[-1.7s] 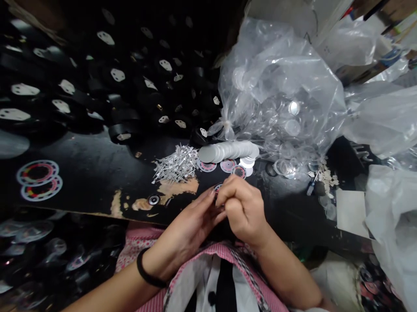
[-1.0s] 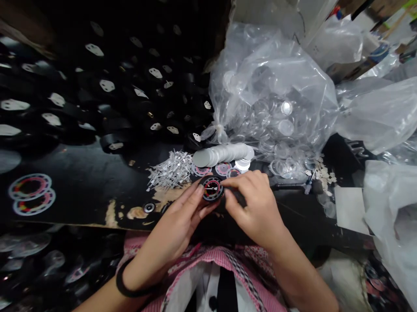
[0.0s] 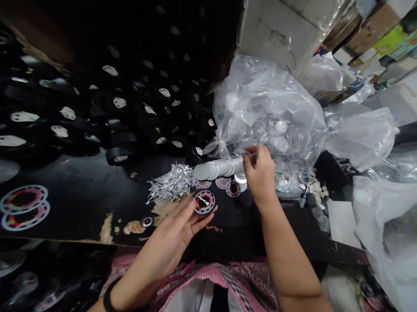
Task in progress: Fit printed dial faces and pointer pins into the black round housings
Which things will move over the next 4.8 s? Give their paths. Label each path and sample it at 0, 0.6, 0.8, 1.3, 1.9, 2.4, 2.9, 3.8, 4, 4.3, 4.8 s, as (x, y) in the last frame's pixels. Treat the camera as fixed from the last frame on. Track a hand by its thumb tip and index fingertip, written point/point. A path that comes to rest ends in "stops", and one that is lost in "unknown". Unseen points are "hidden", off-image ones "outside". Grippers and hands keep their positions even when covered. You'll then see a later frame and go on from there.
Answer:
black round housing with dial: (204, 202) (203, 199) (208, 207) (148, 239) hidden hidden hidden hidden hidden hidden hidden
black round housing: (121, 154) (121, 154) (121, 154) (121, 154) (109, 158) (173, 187) (193, 193) (198, 208) (187, 219) (149, 201) (153, 205)
printed dial face: hidden hidden hidden hidden (203, 172) (209, 175) (194, 194) (199, 208) (187, 222) (149, 202) (152, 205)
clear round cover: (250, 157) (205, 198) (208, 211) (152, 245) hidden hidden hidden hidden hidden hidden hidden
left hand: (198, 197)/(206, 194) (203, 194)/(207, 184) (213, 206)/(215, 188) (147, 245)/(149, 223) (116, 162)/(108, 150) (158, 184)/(177, 178) (185, 192)/(192, 185) (199, 206)/(204, 194) (191, 221)/(191, 207) (154, 201)/(155, 194) (156, 205)/(157, 203)
right hand: (244, 154)/(241, 151) (216, 191)/(208, 188) (216, 178)/(212, 197) (193, 195)/(190, 205) (202, 174)/(208, 162) (211, 175)/(204, 172) (201, 187)/(199, 190) (201, 202)/(209, 200) (196, 214)/(193, 208) (184, 194)/(186, 193) (184, 192)/(187, 194)

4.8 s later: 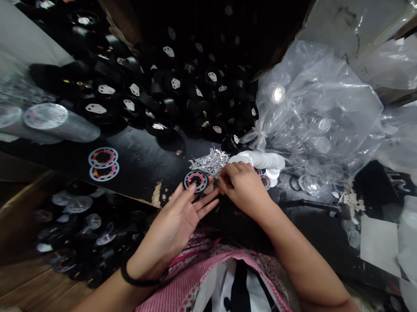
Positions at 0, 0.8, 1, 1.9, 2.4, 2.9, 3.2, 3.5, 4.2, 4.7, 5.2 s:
black round housing: (195, 182) (197, 176) (180, 168) (226, 183) (228, 187) (230, 193) (253, 200) (253, 200) (249, 198) (249, 187) (245, 186)
thin black hand tool: (318, 205) (318, 205) (318, 205) (318, 205) (318, 205) (318, 205) (314, 202) (267, 201) (300, 203) (319, 205) (325, 206)
printed dial face: (195, 182) (195, 176) (179, 168) (224, 184) (228, 189) (227, 195) (251, 199) (251, 200) (248, 198) (246, 188) (242, 187)
white pointer pin: hidden hidden hidden (230, 189) (232, 193) (235, 198) (251, 199) (252, 199) (250, 193) (248, 188) hidden
left hand: (199, 183)/(199, 181) (197, 174)/(202, 173) (186, 169)/(187, 164) (225, 183)/(224, 171) (230, 194)/(227, 182) (228, 194)/(222, 184) (244, 190)/(251, 195) (246, 193)/(252, 195) (249, 194)/(252, 196) (239, 182)/(244, 183) (239, 182)/(241, 181)
right hand: (220, 176)/(221, 178) (216, 178)/(219, 181) (219, 174)/(221, 177) (233, 189)/(230, 195) (236, 192)/(237, 203) (233, 204)/(245, 219) (333, 198)/(328, 193) (291, 200)/(284, 207) (271, 201)/(259, 210) (327, 201)/(317, 196) (246, 185)/(244, 190)

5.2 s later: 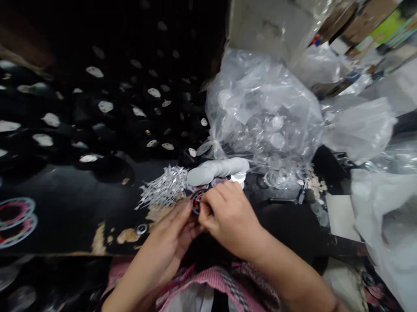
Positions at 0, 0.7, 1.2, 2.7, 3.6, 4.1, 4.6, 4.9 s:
black round housing: (199, 203) (194, 198) (204, 178) (219, 185) (220, 209) (215, 213) (211, 207) (206, 210)
printed dial face: (199, 204) (194, 198) hidden (219, 185) (221, 212) (216, 212) (211, 212) (206, 215)
clear round cover: hidden (254, 151) (221, 170) (235, 173) (221, 214) (217, 220) (212, 213) (207, 216)
left hand: (195, 199)/(201, 196) (193, 196)/(194, 193) (185, 188)/(193, 182) (213, 159)/(212, 141) (218, 212)/(218, 199) (218, 219)/(216, 205) (215, 217)/(214, 196) (208, 221)/(207, 201)
right hand: (204, 201)/(205, 206) (245, 147)/(246, 147) (224, 172)/(218, 164) (249, 174)/(245, 166) (231, 184)/(223, 201) (222, 191)/(221, 207) (223, 183)/(216, 198) (214, 185)/(211, 204)

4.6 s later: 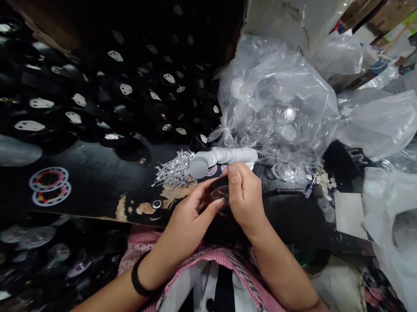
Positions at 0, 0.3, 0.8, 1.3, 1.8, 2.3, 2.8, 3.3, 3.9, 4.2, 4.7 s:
black round housing: hidden hidden hidden hidden hidden (139, 171) (153, 191) (173, 196) (192, 190) (201, 196) (198, 208)
printed dial face: hidden hidden hidden hidden hidden hidden hidden (227, 170) (214, 191) (203, 197) (200, 213)
left hand: (223, 199)/(223, 180) (216, 201)/(216, 184) (59, 160)/(55, 135) (91, 69)/(99, 80) (129, 94)/(119, 81) (148, 172)/(138, 160) (148, 180)/(155, 177) (162, 193)/(171, 183) (181, 182)/(193, 174) (196, 193)/(201, 183) (199, 216)/(204, 198)
right hand: (233, 166)/(225, 181) (224, 167)/(220, 186) (181, 188)/(181, 199) (197, 184)/(198, 195) (206, 186)/(201, 189) (200, 186)/(195, 172) (217, 171)/(216, 164) (231, 170)/(232, 173) (216, 187)/(214, 180) (205, 191)/(206, 189) (206, 206)/(209, 201)

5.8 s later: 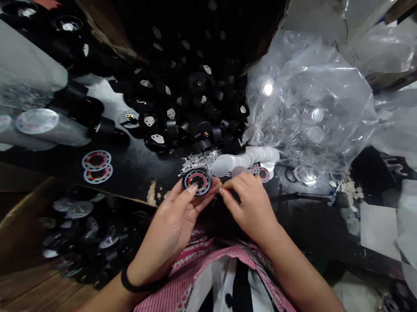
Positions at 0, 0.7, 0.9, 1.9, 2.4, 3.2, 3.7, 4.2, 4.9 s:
black round housing: (197, 181) (221, 186) (218, 190) (250, 197) (248, 193) (252, 188) (244, 188) (246, 189) (242, 194)
thin black hand tool: (311, 197) (311, 197) (311, 197) (265, 197) (295, 199) (325, 201) stops
printed dial face: (197, 182) (222, 189) (220, 194) (250, 197) (248, 193) (252, 189) (244, 189) (246, 190) hidden
clear round cover: hidden hidden hidden hidden hidden hidden hidden (273, 140) (243, 197)
white pointer pin: (220, 186) (223, 191) (221, 197) (250, 196) (250, 193) (251, 188) (248, 188) (245, 189) hidden
left hand: (200, 181)/(203, 174) (225, 193)/(222, 182) (226, 195)/(223, 184) (247, 192)/(253, 193) (252, 194)/(252, 194) (250, 184)/(248, 183) (248, 185)/(246, 182) (240, 183)/(240, 179) (252, 196)/(248, 179)
right hand: (221, 190)/(223, 195) (229, 191)/(229, 199) (229, 195)/(232, 207) (284, 196)/(279, 204) unknown

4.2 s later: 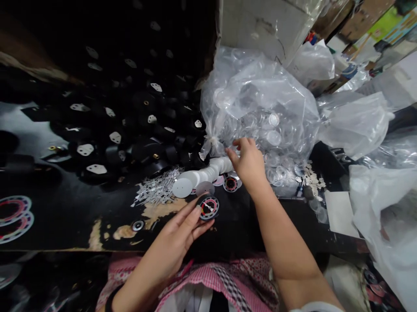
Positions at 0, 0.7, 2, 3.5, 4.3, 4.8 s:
black round housing: (208, 207) (200, 215) hidden hidden hidden hidden
black round housing: hidden hidden (132, 207) (175, 225) (136, 216) (156, 213)
printed dial face: hidden hidden (190, 191) (178, 231) (136, 216) (156, 214)
clear round cover: (235, 150) (202, 219) hidden hidden hidden hidden
left hand: (199, 203)/(204, 197) (212, 215)/(209, 196) (132, 207)/(139, 204) (179, 231)/(179, 215) (140, 216)/(144, 211) (156, 211)/(157, 197)
right hand: (231, 149)/(234, 146) (204, 190)/(205, 205) (193, 191)/(188, 192) (182, 223)/(189, 215) (170, 202)/(171, 205) (186, 209)/(187, 215)

